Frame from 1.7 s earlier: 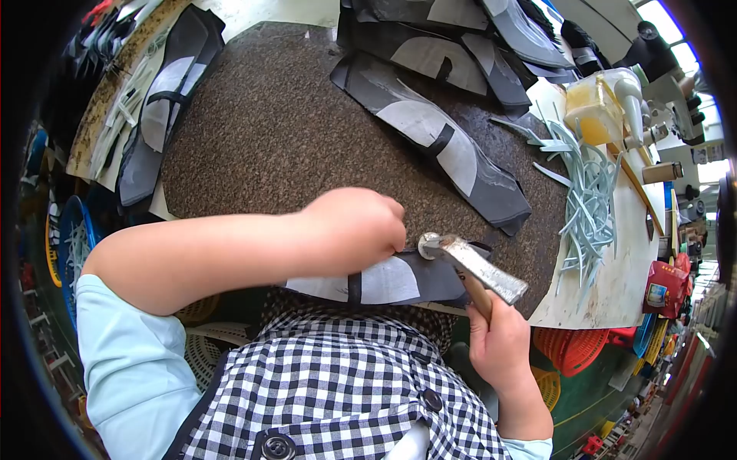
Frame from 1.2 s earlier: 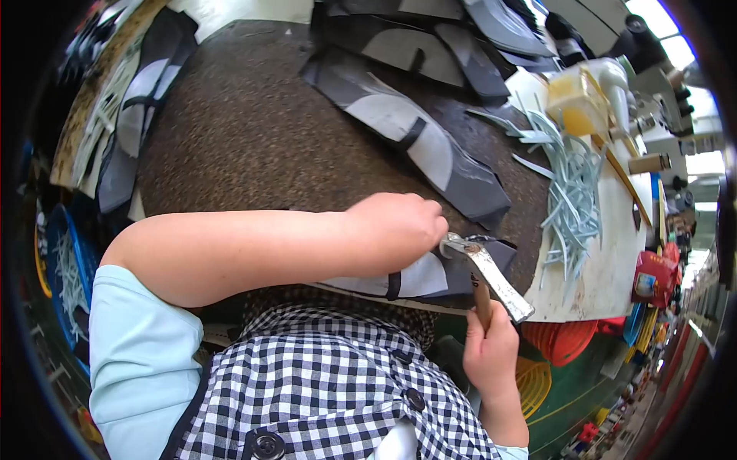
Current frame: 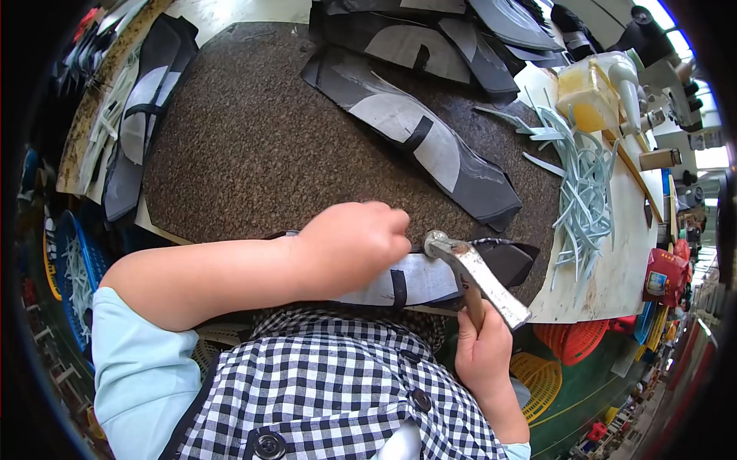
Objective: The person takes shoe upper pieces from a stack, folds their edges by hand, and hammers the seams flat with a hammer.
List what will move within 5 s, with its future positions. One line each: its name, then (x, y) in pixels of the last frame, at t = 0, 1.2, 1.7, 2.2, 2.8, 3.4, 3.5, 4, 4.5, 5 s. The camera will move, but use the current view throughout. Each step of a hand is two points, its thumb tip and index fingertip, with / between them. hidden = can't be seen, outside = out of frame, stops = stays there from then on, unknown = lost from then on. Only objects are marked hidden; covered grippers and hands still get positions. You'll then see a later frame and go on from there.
metal hammer with wooden handle: (470, 285) (432, 283) (419, 285) (499, 290) (485, 291) (464, 286) (446, 295) (450, 288) stops
black and gray shoe upper piece: (396, 274) (377, 275) (374, 280) (485, 272) (485, 276) (475, 274) (475, 271) (474, 272) stops
left hand: (386, 261)/(401, 246) (337, 257)/(333, 252) (318, 268)/(316, 258) (426, 268)/(425, 262) (391, 271)/(404, 261) (376, 273)/(384, 255) (377, 261)/(384, 245) (374, 259)/(381, 241) (366, 276)/(378, 255) (369, 268)/(373, 256)
right hand: (463, 315)/(465, 303) (433, 323)/(443, 300) (427, 313)/(425, 292) (485, 321)/(502, 311) (477, 321)/(491, 308) (456, 320)/(471, 306) (449, 324)/(463, 306) (455, 321)/(463, 301) (454, 324)/(460, 297) (445, 320)/(457, 301)

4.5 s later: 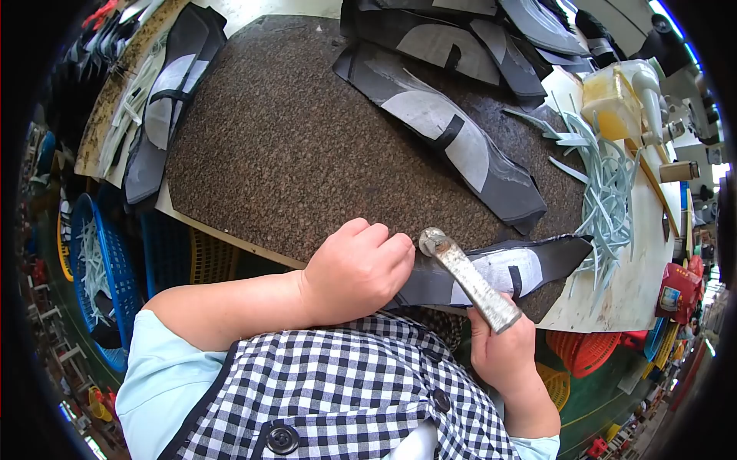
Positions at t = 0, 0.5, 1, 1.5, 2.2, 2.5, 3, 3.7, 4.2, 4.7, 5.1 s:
metal hammer with wooden handle: (472, 286) (474, 288) (569, 227) (551, 226) (571, 238) (553, 252) (502, 281) (511, 259) (508, 249) (508, 257) (494, 253)
black and gray shoe upper piece: (496, 273) (496, 274) (424, 249) (163, 103) (175, 98) stops
black and gray shoe upper piece: (448, 132) (448, 132) (448, 132) (448, 132) (370, 231) (372, 227) (363, 227) (362, 223) (360, 224) (360, 237) (355, 245)
left hand: (392, 271)/(405, 251) (395, 263)/(401, 251) (415, 305)/(457, 250) (196, 108)/(153, 82) (439, 235)/(435, 207) (416, 234)/(432, 202) (461, 217)/(459, 212) (448, 217)/(457, 208) (436, 233)/(445, 219) (425, 240)/(442, 220) (414, 229)/(418, 221)
right hand: (474, 324)/(483, 297) (466, 320)/(480, 301) (537, 267)/(528, 265) (522, 259)/(512, 258) (546, 267)/(530, 263) (529, 292)/(517, 280) (487, 308)/(504, 305) (504, 293)/(519, 285) (504, 287)/(518, 280) (502, 284)/(515, 272) (489, 288)/(505, 279)

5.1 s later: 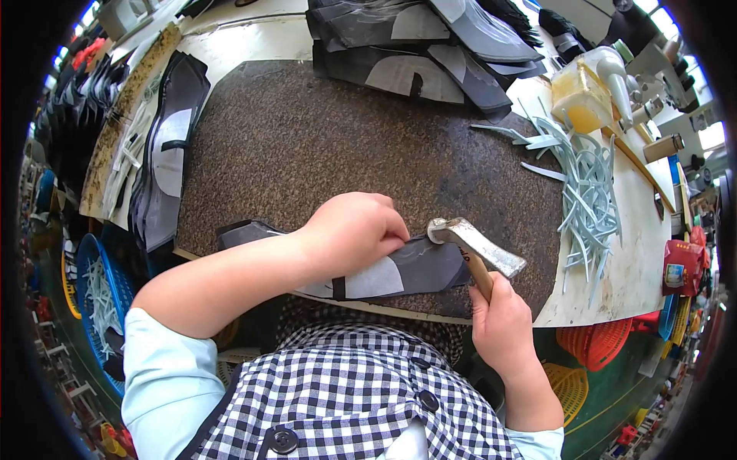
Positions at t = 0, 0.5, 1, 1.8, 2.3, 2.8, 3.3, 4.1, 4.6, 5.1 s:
metal hammer with wooden handle: (473, 261) (450, 278) (457, 260) (510, 266) (487, 277) (474, 266) (454, 268) (505, 238) (486, 266) (468, 278)
black and gray shoe upper piece: (344, 268) (342, 271) (333, 270) (420, 271) (415, 270) (410, 268) (403, 272) (464, 255) (466, 261) (459, 262)
left hand: (394, 248)/(397, 241) (376, 258)/(367, 250) (352, 265)/(360, 251) (420, 253)/(432, 244) (409, 246)/(408, 245) (395, 256)/(396, 248) (368, 255)/(376, 242) (426, 243)/(421, 239) (407, 248)/(417, 234) (382, 260)/(394, 244)
right hand: (473, 294)/(487, 284) (449, 304)/(461, 289) (454, 297)/(461, 274) (507, 304)/(513, 294) (479, 307)/(495, 288) (467, 304)/(483, 287) (455, 301)/(468, 290) (500, 279)/(509, 271) (486, 299)/(497, 284) (467, 310)/(475, 288)

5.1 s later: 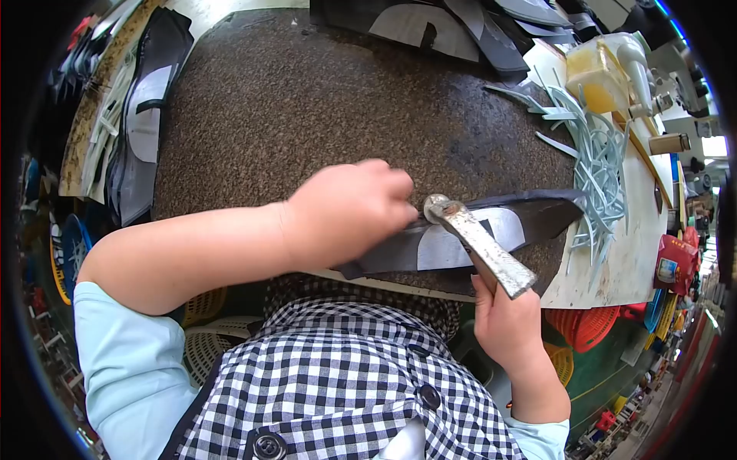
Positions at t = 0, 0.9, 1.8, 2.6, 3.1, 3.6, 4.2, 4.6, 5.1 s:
metal hammer with wooden handle: (479, 253) (447, 241) (443, 232) (432, 242) (562, 224) (577, 233) (569, 220) (566, 212) (575, 220)
black and gray shoe upper piece: (471, 236) (457, 229) (450, 226) (446, 222) (458, 228) (311, 162) (127, 101) stops
bunch of black and gray shoe uppers: (532, 10) (532, 10) (532, 10) (532, 10) (532, 10) (532, 10) (532, 10) (532, 10) outside
left hand: (384, 229)/(398, 211) (352, 214)/(358, 200) (350, 222)/(354, 208) (345, 226)/(345, 215) (343, 217)/(347, 199) (327, 210)/(291, 118) (145, 122)/(124, 90) (181, 28)/outside outside
right hand: (475, 289)/(486, 266) (450, 278)/(461, 255) (445, 272)/(453, 244) (432, 272)/(429, 252) (537, 255)/(526, 254) (565, 248)/(551, 249) (552, 234)/(539, 239) (546, 240)/(536, 240) (558, 245)/(544, 243)

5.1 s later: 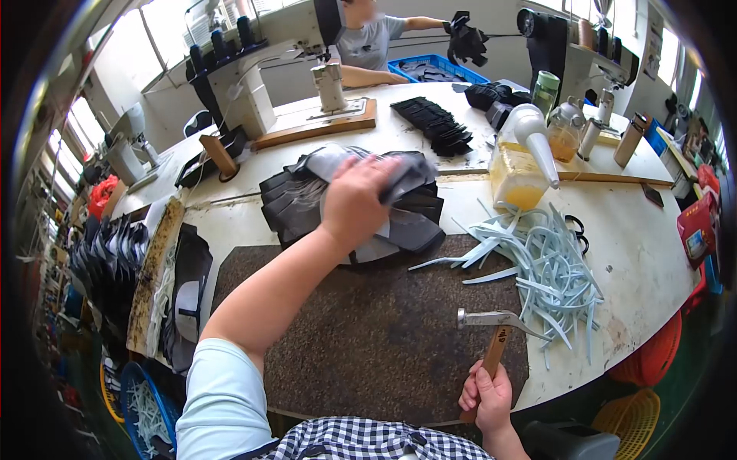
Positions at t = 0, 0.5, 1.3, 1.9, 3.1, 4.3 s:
metal hammer with wooden handle: (499, 342) (498, 342) (486, 343) (421, 299) (386, 338) (422, 362)
bunch of black and gray shoe uppers: (374, 175) (166, 159) (288, 302) (296, 310) (315, 282) (315, 282)
black and gray shoe upper piece: hidden hidden (277, 328) (275, 341) (280, 374) (295, 389)
left hand: (396, 188)/(399, 160) (130, 148)/(132, 150) (351, 321)/(334, 286) (342, 339)/(335, 337) (315, 415)/(326, 397) outside
right hand: (482, 369)/(475, 370) (482, 367)/(475, 370) (466, 370)/(466, 369) (391, 332)/(404, 324) (363, 376)/(378, 363) (390, 398)/(402, 379)

